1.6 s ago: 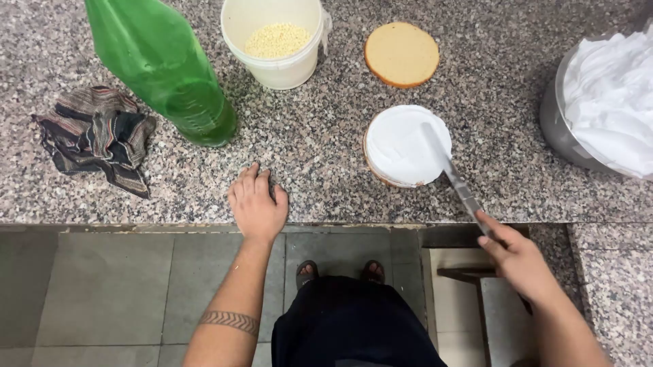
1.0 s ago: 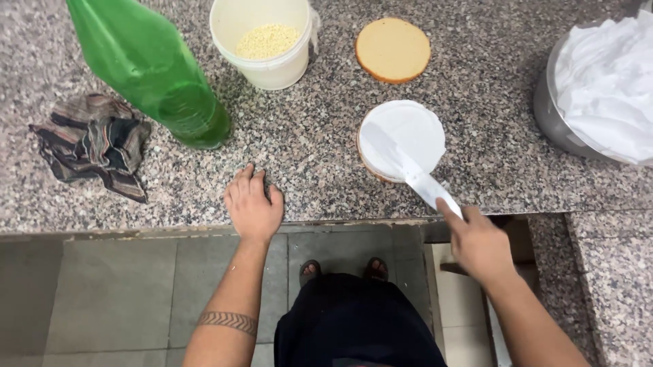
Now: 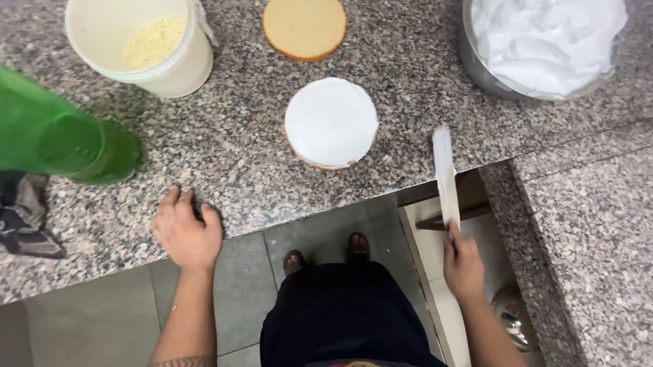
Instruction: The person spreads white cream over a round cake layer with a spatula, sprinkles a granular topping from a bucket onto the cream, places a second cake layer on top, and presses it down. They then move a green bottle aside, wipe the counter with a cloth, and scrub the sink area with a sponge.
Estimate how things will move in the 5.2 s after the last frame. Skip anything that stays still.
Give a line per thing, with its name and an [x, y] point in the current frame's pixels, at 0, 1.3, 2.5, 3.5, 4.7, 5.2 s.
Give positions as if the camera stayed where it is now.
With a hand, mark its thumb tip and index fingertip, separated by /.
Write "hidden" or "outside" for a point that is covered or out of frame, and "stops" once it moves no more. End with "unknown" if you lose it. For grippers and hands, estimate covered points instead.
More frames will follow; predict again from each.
metal spatula with black handle: [448, 196] [462, 152] [401, 136] [396, 184] [429, 185] [428, 284]
right hand: [447, 243]/[452, 223] [485, 203]/[471, 189] [430, 180]/[423, 154] [437, 232]/[427, 206] [431, 227]/[422, 221] [440, 308]/[440, 324]

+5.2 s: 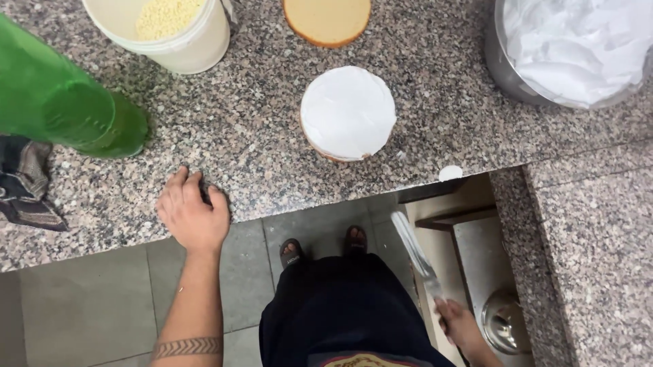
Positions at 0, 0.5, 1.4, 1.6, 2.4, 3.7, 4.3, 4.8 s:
metal spatula with black handle: [428, 275] [454, 231] [448, 129] [456, 124] [425, 163] [502, 248] [616, 259] [491, 108]
right hand: [439, 300]/[437, 315] [470, 270]/[469, 270] [424, 209]/[423, 200] [454, 188]/[448, 172] [445, 224]/[449, 196] [496, 302]/[507, 280] [572, 262]/[565, 262] [459, 193]/[457, 183]

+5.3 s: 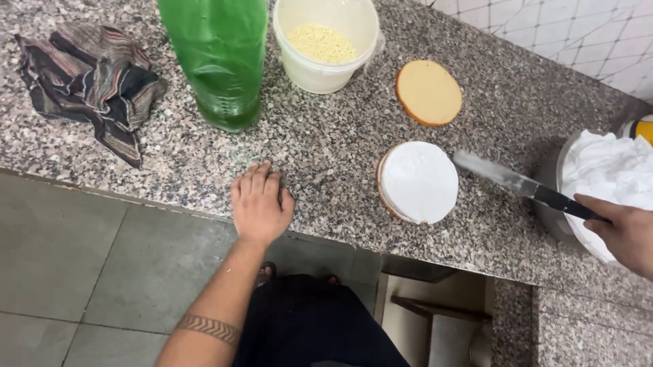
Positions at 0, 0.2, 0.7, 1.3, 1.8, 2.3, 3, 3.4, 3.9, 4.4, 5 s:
metal spatula with black handle: [525, 187] [513, 167] [457, 151] [504, 128] [515, 181] [466, 200] [486, 214] [467, 235] [462, 212] [429, 239] [434, 224]
right hand: [584, 220]/[581, 190] [572, 186]/[561, 167] [520, 148]/[487, 141] [552, 120]/[530, 113] [554, 168]/[546, 168] [533, 187]/[548, 197] [498, 259]/[500, 235] [485, 294]/[486, 265] [476, 266]/[474, 241] [450, 294]/[451, 267] [446, 277]/[447, 252]

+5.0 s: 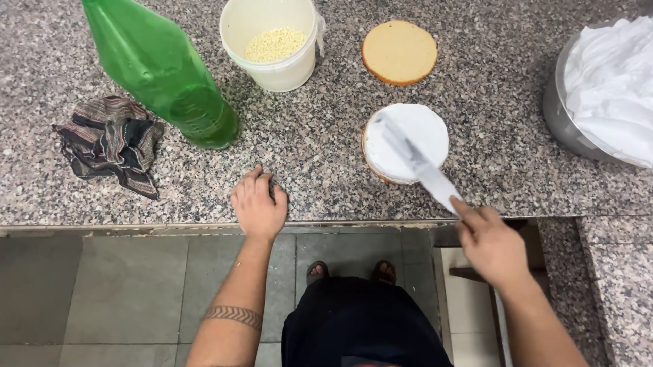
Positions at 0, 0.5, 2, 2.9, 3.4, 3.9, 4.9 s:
metal spatula with black handle: [431, 177] [488, 197] [471, 180] [508, 291] [483, 202] [524, 313] [422, 215]
left hand: [277, 188]/[269, 175] [278, 190]/[270, 177] [282, 187]/[274, 174] [288, 190]/[281, 179] stops
right hand: [457, 226]/[452, 201] [514, 258]/[512, 228] [485, 233]/[484, 209] [496, 351]/[508, 328] [471, 236]/[457, 246] [526, 362]/outside [443, 288]/[443, 276]

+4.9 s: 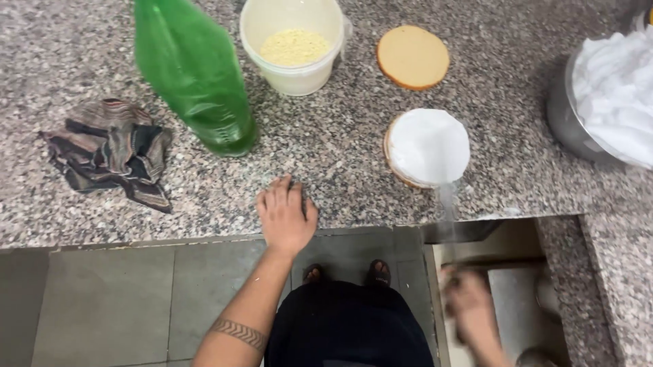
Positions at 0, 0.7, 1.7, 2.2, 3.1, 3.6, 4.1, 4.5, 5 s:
metal spatula with black handle: [449, 219] [519, 163] [501, 116] [486, 79] stops
white plastic bucket of granular topping: [293, 42] [293, 42] [294, 31] [344, 95] stops
left hand: [308, 201]/[298, 184] [309, 198]/[300, 181] [291, 185]/[282, 171] [292, 184]/[283, 170] [290, 184]/[280, 169] [295, 184]/[283, 169] stops
right hand: [463, 288]/[462, 277] [523, 218]/[539, 199] [310, 79]/[301, 68] [344, 127]/[333, 102] [343, 100]/[335, 100] [444, 93]/[435, 94] [458, 88]/[447, 85] [435, 104]/[422, 107] [473, 86]/[466, 82]

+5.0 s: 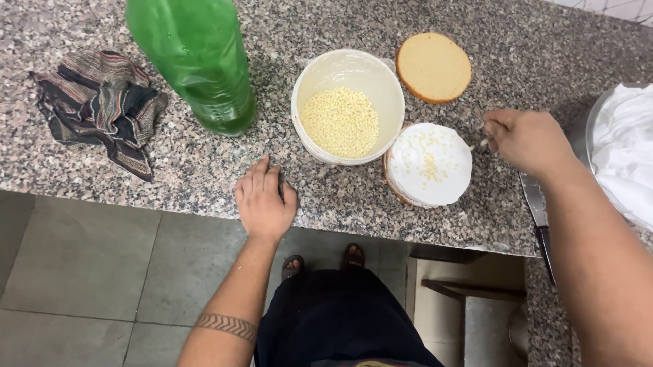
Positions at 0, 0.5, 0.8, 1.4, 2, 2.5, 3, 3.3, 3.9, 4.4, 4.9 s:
right hand: [491, 128]/[486, 121] [472, 175]/[451, 170] [468, 165]/[453, 165] [537, 157]/[533, 161] [465, 163]/[468, 144] [348, 163]/[329, 128] [366, 124]/[356, 121] [463, 118]/[451, 113] [498, 149]/[487, 145] [471, 151]/[456, 145] [529, 124]/[511, 115]

